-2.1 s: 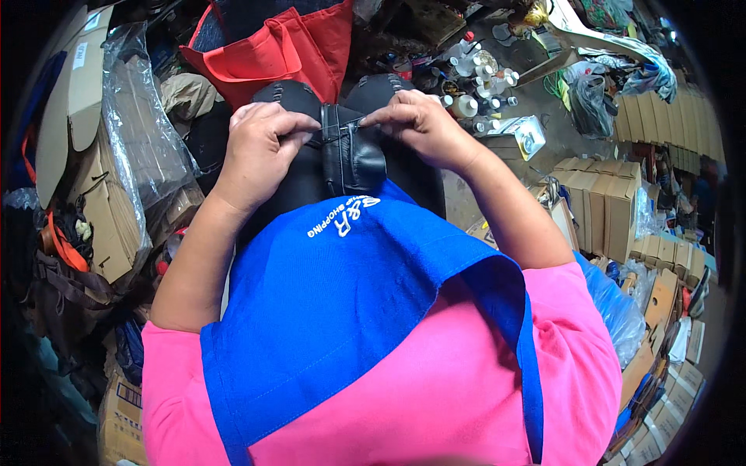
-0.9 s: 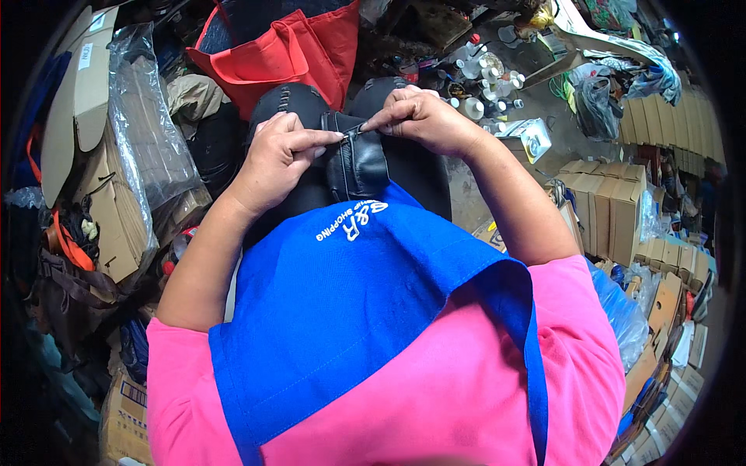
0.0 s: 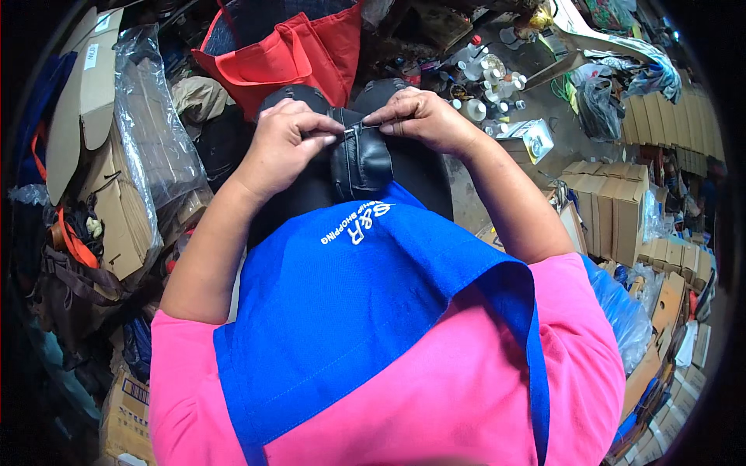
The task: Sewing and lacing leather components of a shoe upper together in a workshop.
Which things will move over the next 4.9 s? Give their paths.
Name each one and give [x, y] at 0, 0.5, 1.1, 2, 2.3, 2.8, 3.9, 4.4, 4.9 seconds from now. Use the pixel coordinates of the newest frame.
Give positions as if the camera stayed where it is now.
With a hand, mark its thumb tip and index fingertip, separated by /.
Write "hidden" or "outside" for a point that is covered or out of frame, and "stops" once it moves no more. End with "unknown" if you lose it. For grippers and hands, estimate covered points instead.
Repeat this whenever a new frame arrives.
sewing needle with black thread: [349, 129] [338, 136] [346, 132] [326, 144] [319, 148] [198, 106] [290, 54] [347, 129] [351, 131]
sewing needle with black thread: [359, 125] [372, 124] [362, 126] [366, 131] [367, 133] [448, 60] hidden hidden hidden
left hand: [324, 142]/[336, 127] [320, 144]/[313, 138] [335, 142]/[327, 139] [327, 130]/[331, 125] [283, 163]/[292, 157] [167, 107]/[180, 108] [284, 53]/[286, 48] [317, 137]/[326, 124] [323, 141]/[337, 131]
right hand: [385, 134]/[368, 122] [383, 127]/[387, 122] [371, 132]/[380, 126] [378, 128]/[379, 121] [390, 135]/[387, 130] [469, 52]/[454, 55] [337, 105]/[337, 67] [380, 152]/[381, 145] [378, 151]/[378, 145]

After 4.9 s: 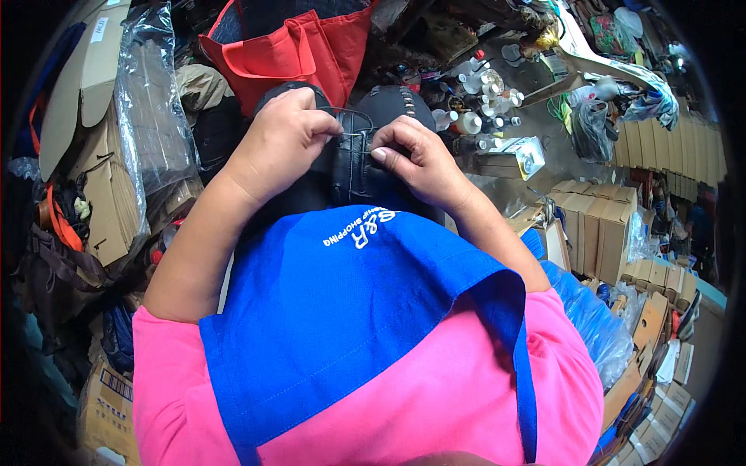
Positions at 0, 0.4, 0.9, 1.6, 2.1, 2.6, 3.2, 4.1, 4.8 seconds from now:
sewing needle with black thread: [352, 133] hidden hidden hidden hidden hidden hidden hidden [331, 136]
sewing needle with black thread: hidden hidden hidden [320, 103] [338, 133] [265, 143] [183, 127] hidden hidden
left hand: [323, 141]/[338, 132] [349, 145]/[365, 130] [373, 185]/[367, 179] [313, 104]/[313, 98] [324, 140]/[326, 134] [259, 152]/[257, 149] [171, 130]/[175, 125] [290, 138]/[304, 120] [300, 140]/[309, 133]
right hand: [376, 156]/[377, 149] [398, 130]/[392, 118] [372, 144]/[374, 139] [369, 168]/[377, 138] [369, 149]/[375, 138] [375, 151]/[381, 144] [489, 138]/[481, 136] [435, 141]/[437, 126] [386, 159]/[387, 146]

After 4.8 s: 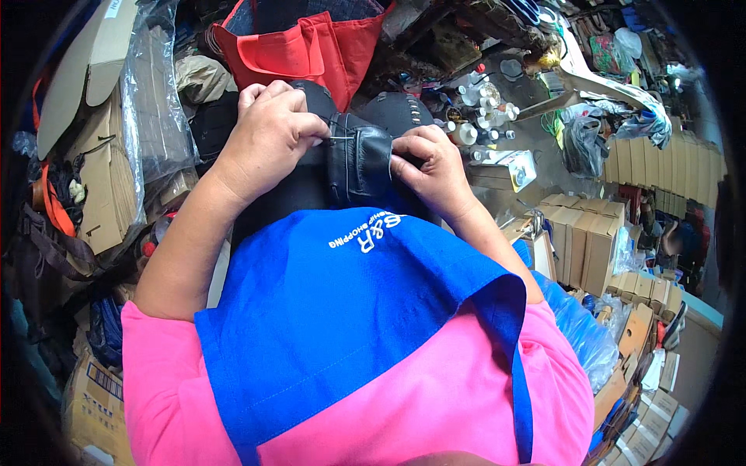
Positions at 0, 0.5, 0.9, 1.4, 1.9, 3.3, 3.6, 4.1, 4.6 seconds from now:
black leather shoe upper with stitched toe: [359, 161] [356, 163] [353, 162] [356, 161] [363, 157] [355, 129] stops
sewing needle with black thread: [340, 137] [343, 135] [345, 133] hidden hidden hidden [518, 134] [477, 91] hidden
left hand: [310, 138]/[320, 132] [333, 128]/[322, 128] [322, 133]/[331, 128] [348, 142]/[358, 105] [356, 182]/[370, 102] [506, 125]/[496, 109] [435, 148]/[431, 144] [457, 86]/[464, 88] [352, 37]/[361, 50]
right hand: [390, 164]/[392, 151] [385, 169]/[386, 144] [380, 168]/[379, 143] [376, 152]/[379, 144] [387, 160]/[385, 153] [450, 132]/[439, 120] [496, 131]/[482, 122] [469, 102]/[467, 96] [473, 107]/[458, 124]

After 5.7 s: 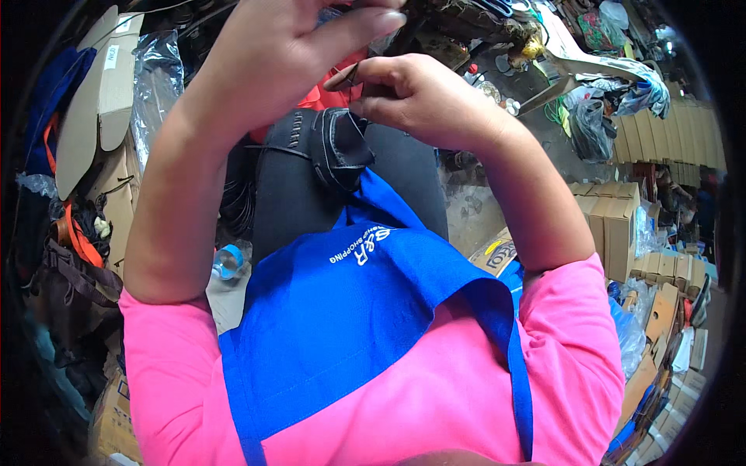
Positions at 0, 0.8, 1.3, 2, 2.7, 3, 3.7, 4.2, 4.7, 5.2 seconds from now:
sewing needle with black thread: hidden [374, 47] [226, 54] [281, 27] [369, 3] outside [402, 28] [391, 27] [157, 147] [105, 208]
blue-handled scissors: [494, 6] [494, 6] [494, 6] [494, 6] outside outside [412, 128] [410, 122] [399, 117] [484, 35]
left hand: [378, 26]/[377, 17] [360, 55]/[381, 62] [223, 51]/[227, 65] [354, 7]/outside [388, 52]/[392, 52] [365, 18]/[350, 15] [390, 48]/[379, 29] [374, 52]/[362, 35] outside [112, 223]/[108, 228]
right hand: [360, 108]/[345, 91] [392, 52]/[392, 38] [450, 104]/[445, 129] [439, 113]/[415, 113] [493, 4]/outside [503, 3]/outside [433, 165]/[431, 114] [434, 157]/[435, 114] [427, 146]/[435, 108] [490, 44]/[479, 34]

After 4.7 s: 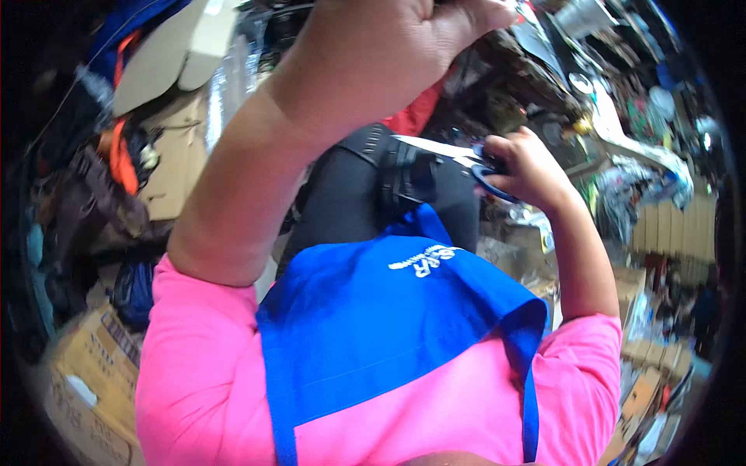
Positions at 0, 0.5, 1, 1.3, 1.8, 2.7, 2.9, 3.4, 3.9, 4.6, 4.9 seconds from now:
black leather shoe upper with stitched toe: [408, 177] [408, 177] [408, 177] [408, 177] [452, 181] [491, 213] [527, 202] [503, 271] [477, 283] stops
sewing needle with black thread: [257, 102] [161, 140] hidden hidden hidden hidden hidden hidden hidden hidden hidden
blue-handled scissors: [464, 156] [547, 106] [563, 84] [558, 81] [557, 59] hidden hidden hidden hidden [556, 66] [556, 66]
red insulated tote bag: [417, 111] [417, 111] [417, 111] [417, 111] [417, 111] [417, 111] [417, 111] [417, 111] [417, 111] [411, 40] [402, 58]
left hand: [492, 34]/[477, 19] [163, 157]/[156, 160] [164, 143]/[162, 141] [357, 168]/[355, 153] [449, 198]/[453, 180] [490, 145]/[489, 128] [529, 138]/[522, 122] [457, 131]/[466, 110] [352, 47]/[345, 44] [339, 117]/[346, 118] [383, 89]/[386, 90]
right hand: [479, 188]/[495, 158] [550, 115]/[542, 104] [563, 99]/[565, 98] [556, 92]/[565, 91] [551, 62]/[556, 65] [483, 184]/[489, 177] [517, 200]/[530, 177] [499, 276]/[501, 274] [501, 238]/[496, 242] [416, 120]/[412, 113] [425, 144]/[427, 138]

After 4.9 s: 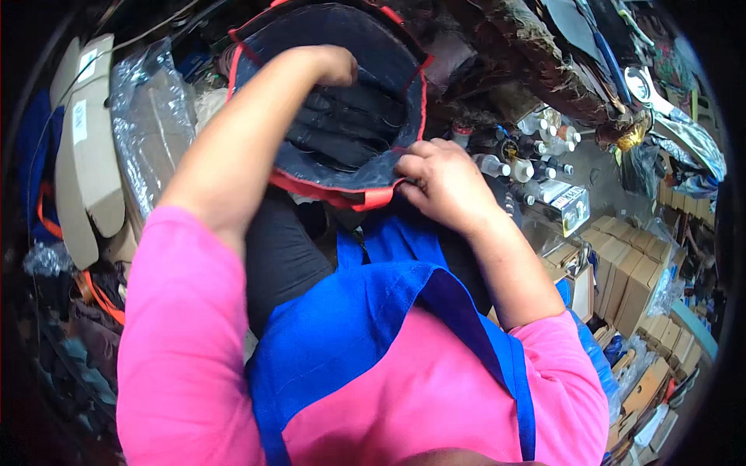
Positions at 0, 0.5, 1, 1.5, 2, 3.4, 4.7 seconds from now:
red insulated tote bag: [330, 107] [333, 103] [335, 191] [340, 197] stops
black leather shoe upper with loose threads: hidden [368, 127] [162, 373] [406, 242] [472, 201] [449, 182] [457, 247]
left hand: [344, 87]/[350, 82] [366, 130]/[373, 114] [115, 407]/[81, 370] [308, 334]/[249, 332] [371, 212]/[370, 144] [391, 260]/[389, 180] [384, 293]/[379, 221]
right hand: [407, 187]/[409, 176] [406, 195]/[404, 184] [344, 218]/[382, 88] [501, 248]/[521, 234] [503, 313]/[503, 311] [512, 195]/[512, 174] unknown

